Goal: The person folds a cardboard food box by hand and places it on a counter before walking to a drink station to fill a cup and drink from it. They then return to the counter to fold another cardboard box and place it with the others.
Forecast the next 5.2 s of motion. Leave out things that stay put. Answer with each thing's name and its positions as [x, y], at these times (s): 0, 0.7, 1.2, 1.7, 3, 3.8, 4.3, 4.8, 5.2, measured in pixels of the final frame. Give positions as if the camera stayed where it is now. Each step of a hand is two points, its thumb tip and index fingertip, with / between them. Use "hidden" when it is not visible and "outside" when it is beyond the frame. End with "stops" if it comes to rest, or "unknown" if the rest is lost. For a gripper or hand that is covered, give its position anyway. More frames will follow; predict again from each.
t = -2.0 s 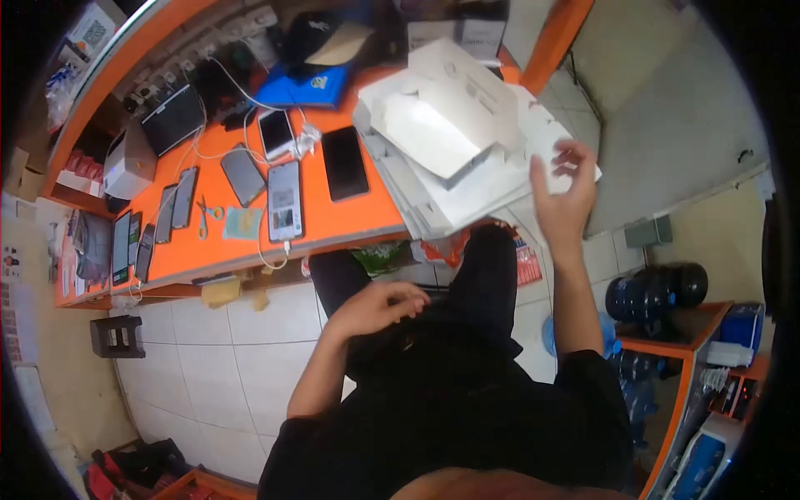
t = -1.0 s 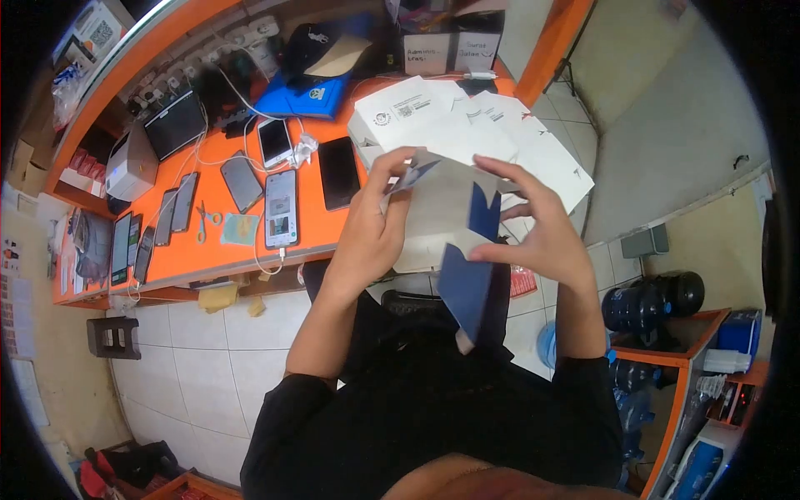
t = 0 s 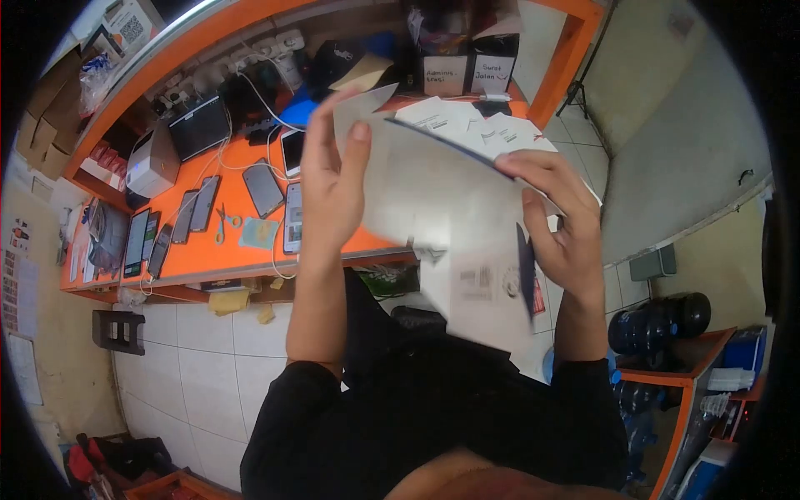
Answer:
orange and navy cardboard food box: [444, 212] [404, 187] [396, 161] [393, 181] [399, 214] [405, 246] [469, 303] [448, 292] [442, 293]
left hand: [364, 121]/[359, 94] [359, 154]/[370, 136] [390, 169]/[391, 157] [422, 199]/[421, 176] [408, 234]/[389, 219] [421, 273]/[413, 241] [397, 336]/[402, 273] [432, 324]/[424, 257] [438, 338]/[438, 279]
right hand: [527, 204]/[493, 176] [468, 199]/[467, 174] [449, 216]/[435, 179] [438, 223]/[448, 196] [416, 254]/[432, 212] [422, 284]/[439, 247] [504, 319]/[514, 289] [524, 289]/[501, 262] [500, 294]/[480, 289]

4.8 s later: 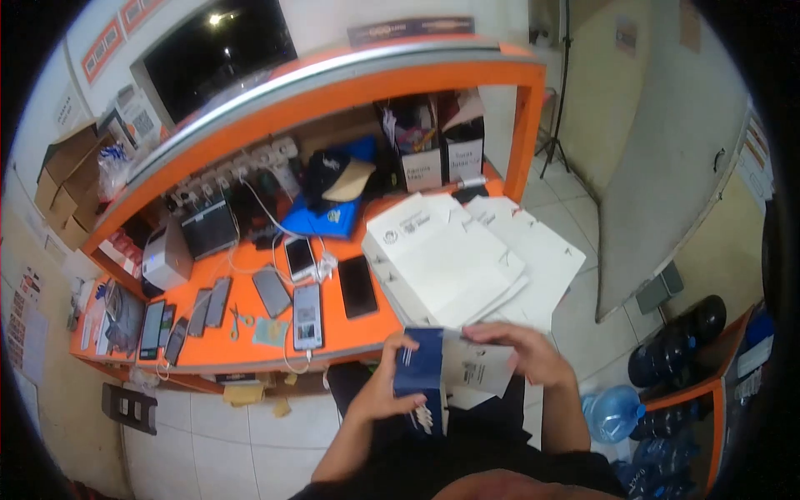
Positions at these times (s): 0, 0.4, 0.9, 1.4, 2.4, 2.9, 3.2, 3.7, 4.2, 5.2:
orange and navy cardboard food box: [440, 371] [439, 374] [399, 370] [404, 382] [445, 409] [433, 424] [433, 424] [439, 431] [447, 433] outside
left hand: [425, 400]/[413, 345] [434, 411]/[428, 361] [355, 341]/[386, 337] [350, 361]/[386, 358] [362, 374]/[396, 364] [396, 414]/[401, 398] [398, 408]/[403, 405] [388, 417]/[394, 407] [396, 419]/[394, 414] [322, 279]/[357, 301]
right hand: [498, 358]/[476, 339] [485, 366]/[464, 365] [461, 409]/[439, 379] [426, 405]/[445, 375] [482, 383]/[475, 374] [478, 401]/[470, 395] [473, 400]/[468, 397] [486, 392]/[474, 392] [491, 392]/[472, 399] [389, 0]/outside

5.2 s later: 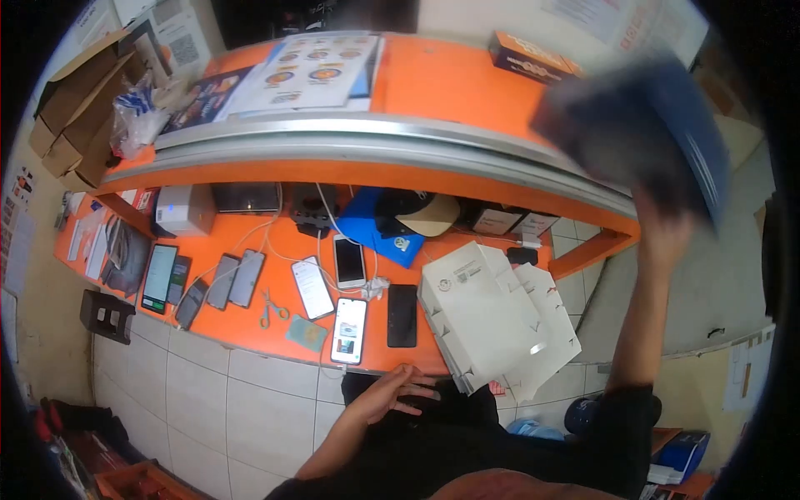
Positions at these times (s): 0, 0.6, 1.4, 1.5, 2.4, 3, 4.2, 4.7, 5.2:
orange and navy cardboard food box: [638, 131] [436, 20] [434, 30] [437, 29] [459, 35] [464, 37] stops
left hand: [408, 363]/[423, 372] [339, 370]/[358, 373] [339, 356]/[356, 360] [340, 360]/[357, 363] [444, 47]/[438, 23] [448, 48]/[441, 23] [507, 380]/[507, 365] [606, 469]/[602, 468] outside
right hand: [628, 183]/[639, 159] [448, 27]/[433, 8] [443, 47]/[439, 21] [445, 45]/[440, 20] [629, 153]/[626, 152] [632, 151]/[628, 155] [640, 166]/[634, 166] [570, 412]/[572, 410] outside

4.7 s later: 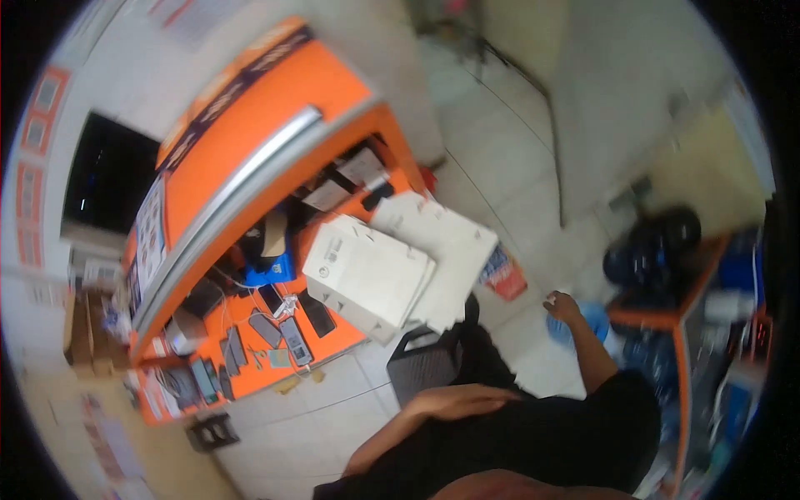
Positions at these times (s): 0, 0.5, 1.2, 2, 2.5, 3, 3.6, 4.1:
left hand: [497, 405]/[514, 396] outside outside unknown
right hand: [542, 300]/[548, 295] [536, 443]/[536, 442] outside outside unknown

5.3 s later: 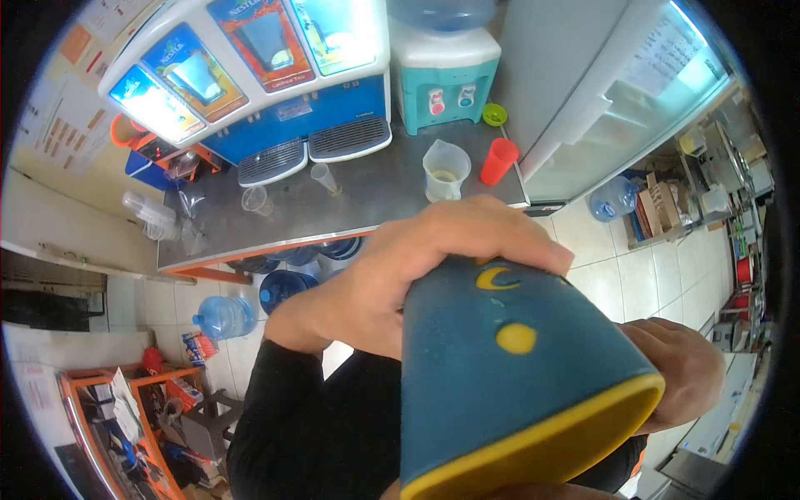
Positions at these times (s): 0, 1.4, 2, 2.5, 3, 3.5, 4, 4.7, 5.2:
blue and yellow cup: [515, 375] [540, 265] [541, 268] [547, 254] [542, 232] [483, 201] [469, 191] [489, 236] [530, 246]
left hand: [488, 374]/[548, 246] [536, 237]/[544, 169] [529, 257]/[570, 167] [520, 241]/[555, 155] [508, 244]/[535, 134] [489, 263]/[473, 173] [502, 324]/[512, 313] [493, 346]/[508, 340] [493, 346]/[507, 344]
right hand: [602, 447]/[583, 361] [617, 393]/[597, 298] [617, 392]/[595, 295] [619, 382]/[595, 287] [602, 321]/[622, 172] [497, 242]/[471, 142] [487, 243]/[456, 137] [473, 342]/[529, 156] [536, 236]/[560, 200]

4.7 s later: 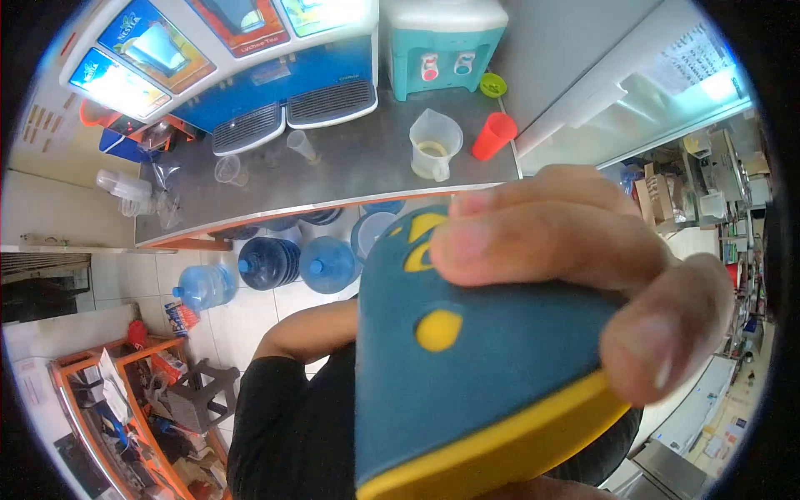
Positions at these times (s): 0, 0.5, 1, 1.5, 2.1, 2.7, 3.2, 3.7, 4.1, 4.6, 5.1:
blue and yellow cup: [481, 356] [540, 370] [595, 357] [615, 350] [641, 359] [626, 203] [477, 54] [452, 99] stops
left hand: [473, 348]/[491, 340] [474, 341]/[489, 339] [482, 335]/[497, 334] [490, 333]/[507, 332] [479, 336]/[499, 335] [478, 336]/[487, 332] [475, 317]/[482, 309] [438, 279]/[443, 261] unknown
right hand: [442, 441]/[614, 357] [552, 348]/[605, 312] [585, 344]/[644, 300] [618, 358]/[685, 309] [643, 423]/[727, 367] [602, 306]/[648, 88] [466, 58]/[484, 31] [445, 107]/[458, 83] [442, 112]/[452, 85] stops

